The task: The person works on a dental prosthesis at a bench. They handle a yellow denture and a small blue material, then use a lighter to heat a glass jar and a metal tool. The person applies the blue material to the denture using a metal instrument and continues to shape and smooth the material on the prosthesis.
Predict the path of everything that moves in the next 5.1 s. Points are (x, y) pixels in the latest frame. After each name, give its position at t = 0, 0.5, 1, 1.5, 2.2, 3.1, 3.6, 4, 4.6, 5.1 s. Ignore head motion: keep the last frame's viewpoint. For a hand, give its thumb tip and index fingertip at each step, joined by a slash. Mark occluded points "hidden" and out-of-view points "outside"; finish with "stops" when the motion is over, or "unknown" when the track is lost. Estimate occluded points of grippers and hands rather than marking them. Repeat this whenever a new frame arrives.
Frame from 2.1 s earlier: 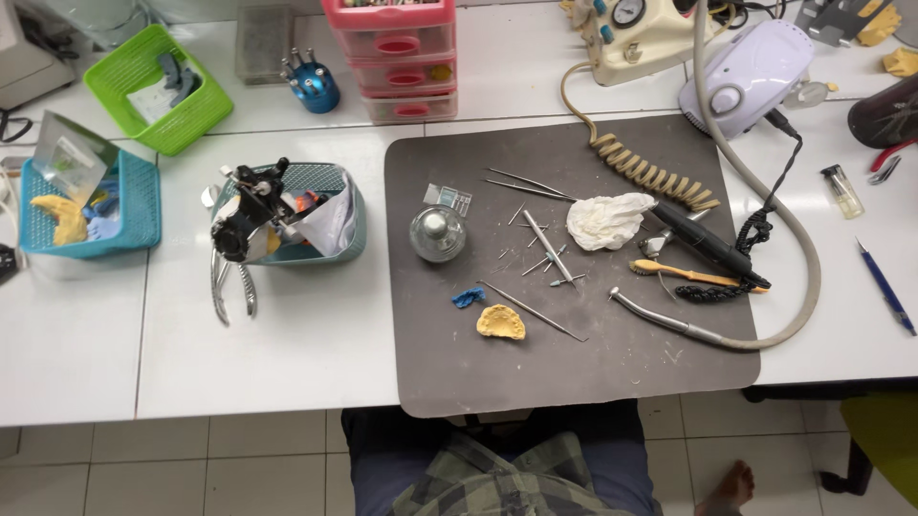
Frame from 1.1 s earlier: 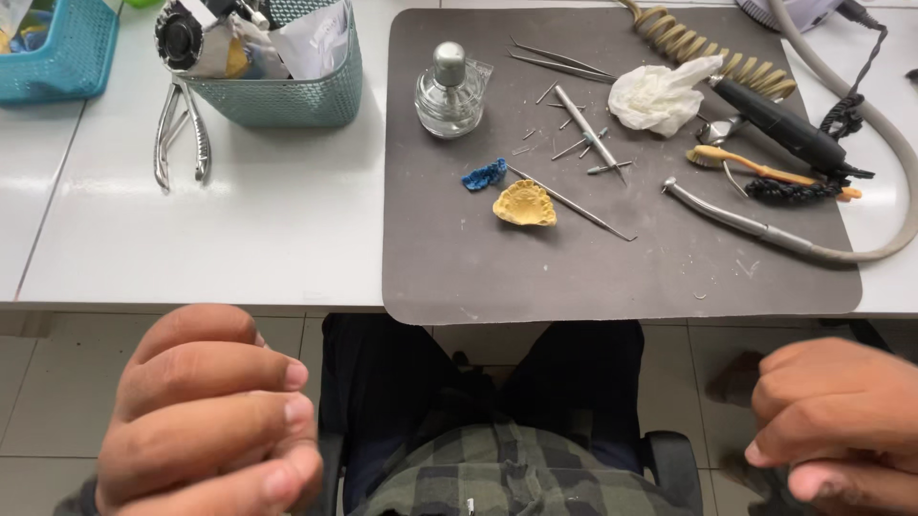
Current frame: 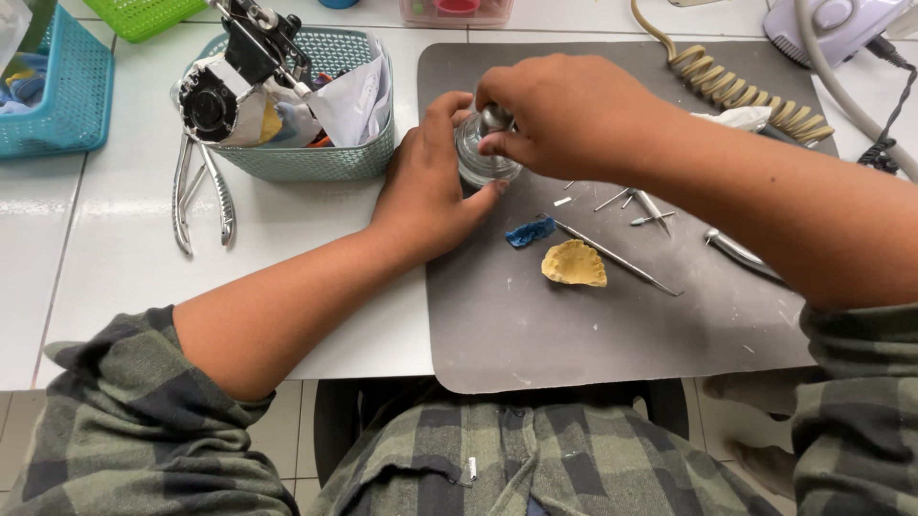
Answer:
glass spirit lamp: (485, 152) (495, 143) (489, 140) (487, 143) (485, 153) (487, 138) (480, 135) (483, 140) (486, 133) (484, 129)
small metal lamp cap: (495, 116) (565, 80) (542, 131) stops
left hand: (497, 189)/(463, 97) (498, 181)/(464, 88) (497, 174)/(464, 106) (491, 178)/(465, 106) (493, 191)/(455, 133) (512, 162)/(457, 56) (507, 158)/(478, 43) (509, 165)/(472, 58) (504, 164)/(467, 86) (491, 161)/(466, 93)
right hand: (488, 148)/(489, 107) (553, 106)/(567, 76) (541, 145)/(551, 108) unknown

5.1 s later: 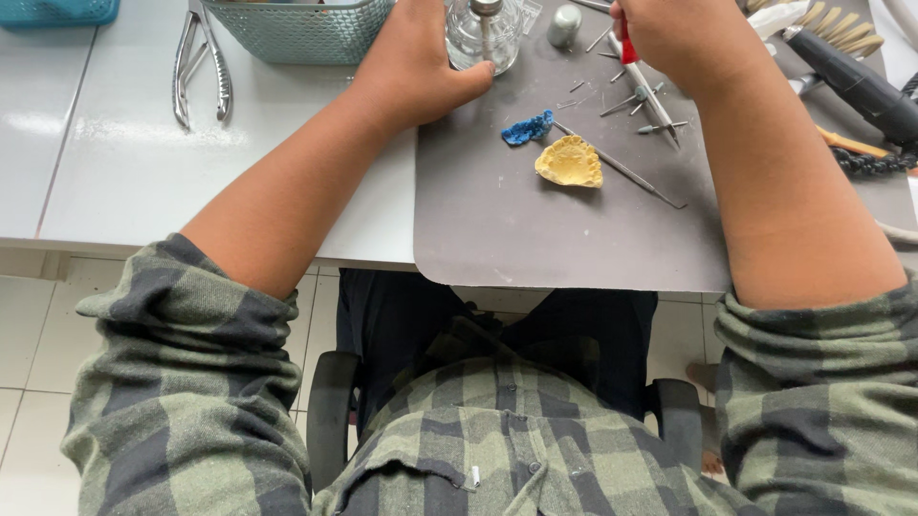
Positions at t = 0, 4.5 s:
glass spirit lamp: (483, 32) (453, 21)
left hand: (488, 68)/outside (508, 46)/(446, 6)

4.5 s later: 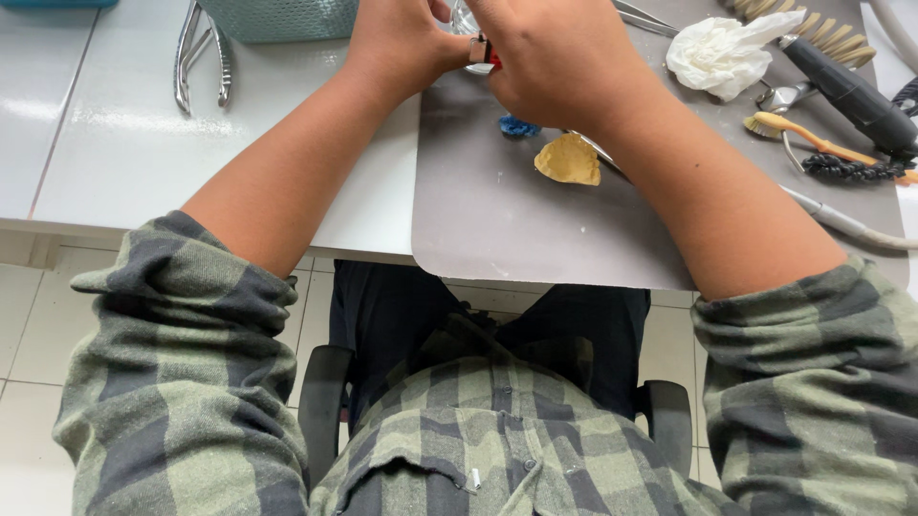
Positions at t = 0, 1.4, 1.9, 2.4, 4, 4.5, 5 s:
glass spirit lamp: (463, 20) hidden (482, 41) (486, 42) hidden hidden (473, 47)
red lighter: (486, 53) hidden hidden (563, 18) (551, 56) (547, 53) (537, 50)
right hand: (499, 50)/(482, 9) (552, 34)/(536, 28) (525, 33)/(526, 41) (557, 51)/(582, 54) (559, 70)/(516, 7) (558, 73)/(511, 16) (548, 72)/(508, 20)

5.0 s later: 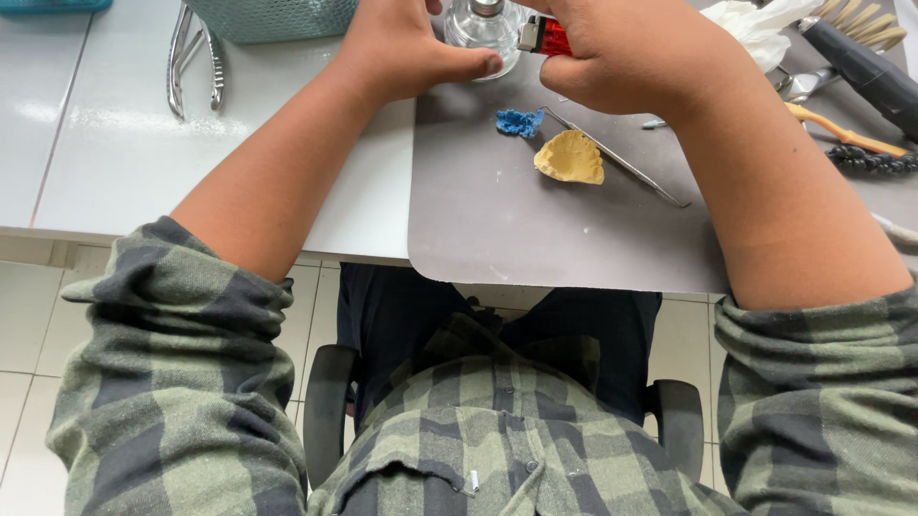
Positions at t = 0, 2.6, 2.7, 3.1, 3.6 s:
glass spirit lamp: (482, 34) (498, 10) stops
red lighter: (548, 36) (562, 83) stops
left hand: (503, 62)/(452, 15) (438, 104)/(443, 80) (426, 112)/(435, 78) (395, 289)/(388, 260) (447, 315)/(425, 288)
right hand: (560, 59)/(518, 4) outside/(676, 11) unknown

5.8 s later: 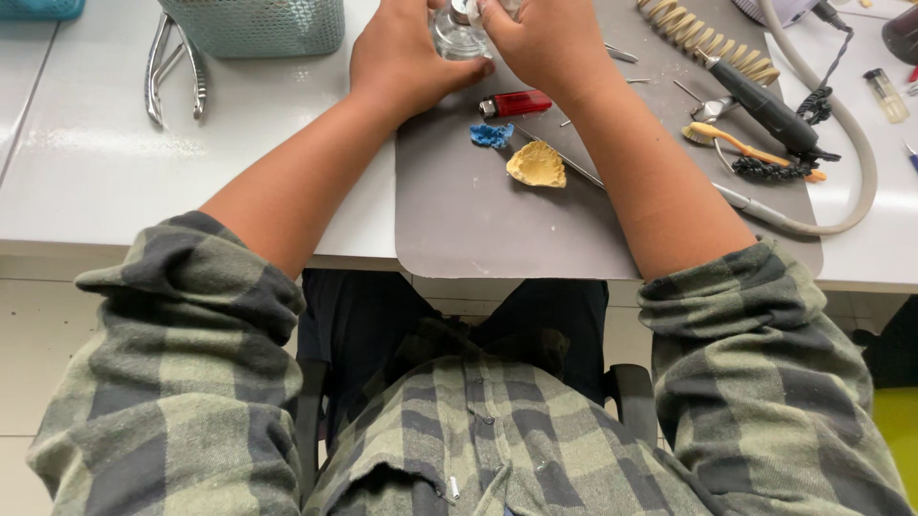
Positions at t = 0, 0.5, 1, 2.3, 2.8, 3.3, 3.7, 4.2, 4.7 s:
glass spirit lamp: (460, 33) (461, 38) (463, 46) (469, 71) (461, 73) (466, 68) (469, 64) (467, 67) (469, 58)
crumpled white tissue: (502, 6) (502, 6) (501, 7) (547, 26) (572, 24) stops
left hand: (496, 66)/outside (503, 64)/outside (481, 72)/outside (471, 107)/(455, 16) (453, 94)/(437, 7) (456, 87)/(437, 1) (460, 93)/(441, 6) (462, 102)/(445, 9) (464, 93)/(455, 19)

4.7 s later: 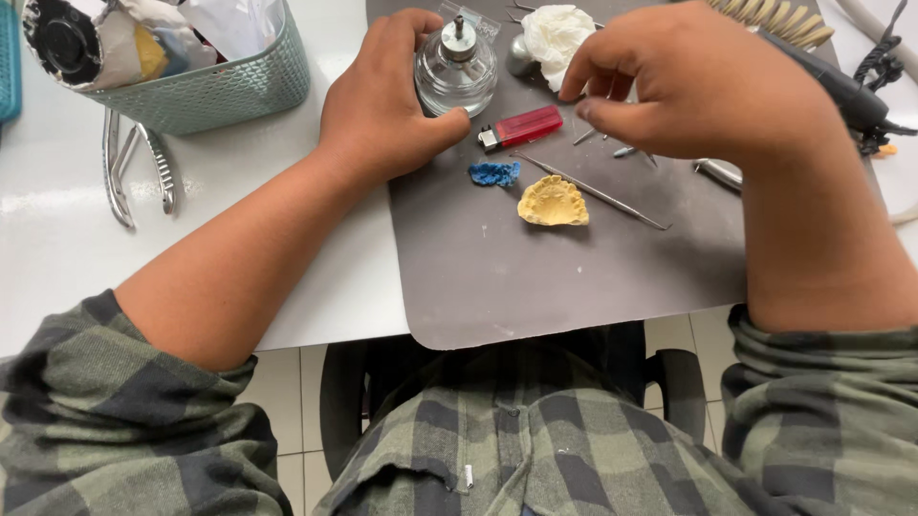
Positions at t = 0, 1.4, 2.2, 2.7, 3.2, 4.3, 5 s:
red lighter: (519, 129) (513, 33) (515, 45) (525, 54) (559, 98) stops
left hand: (456, 115)/(431, 30) (417, 171)/(376, 109) (455, 98)/(419, 32) (453, 102)/(414, 29) (417, 138)/(384, 122) (465, 188)/(450, 169) (461, 176)/(446, 169)
right hand: (581, 106)/(563, 86) (513, 5)/(520, 18) (526, 3)/(514, 30) (527, 31)/(532, 47) (573, 100)/(556, 71) (572, 76)/(574, 66) (629, 171)/(638, 155)

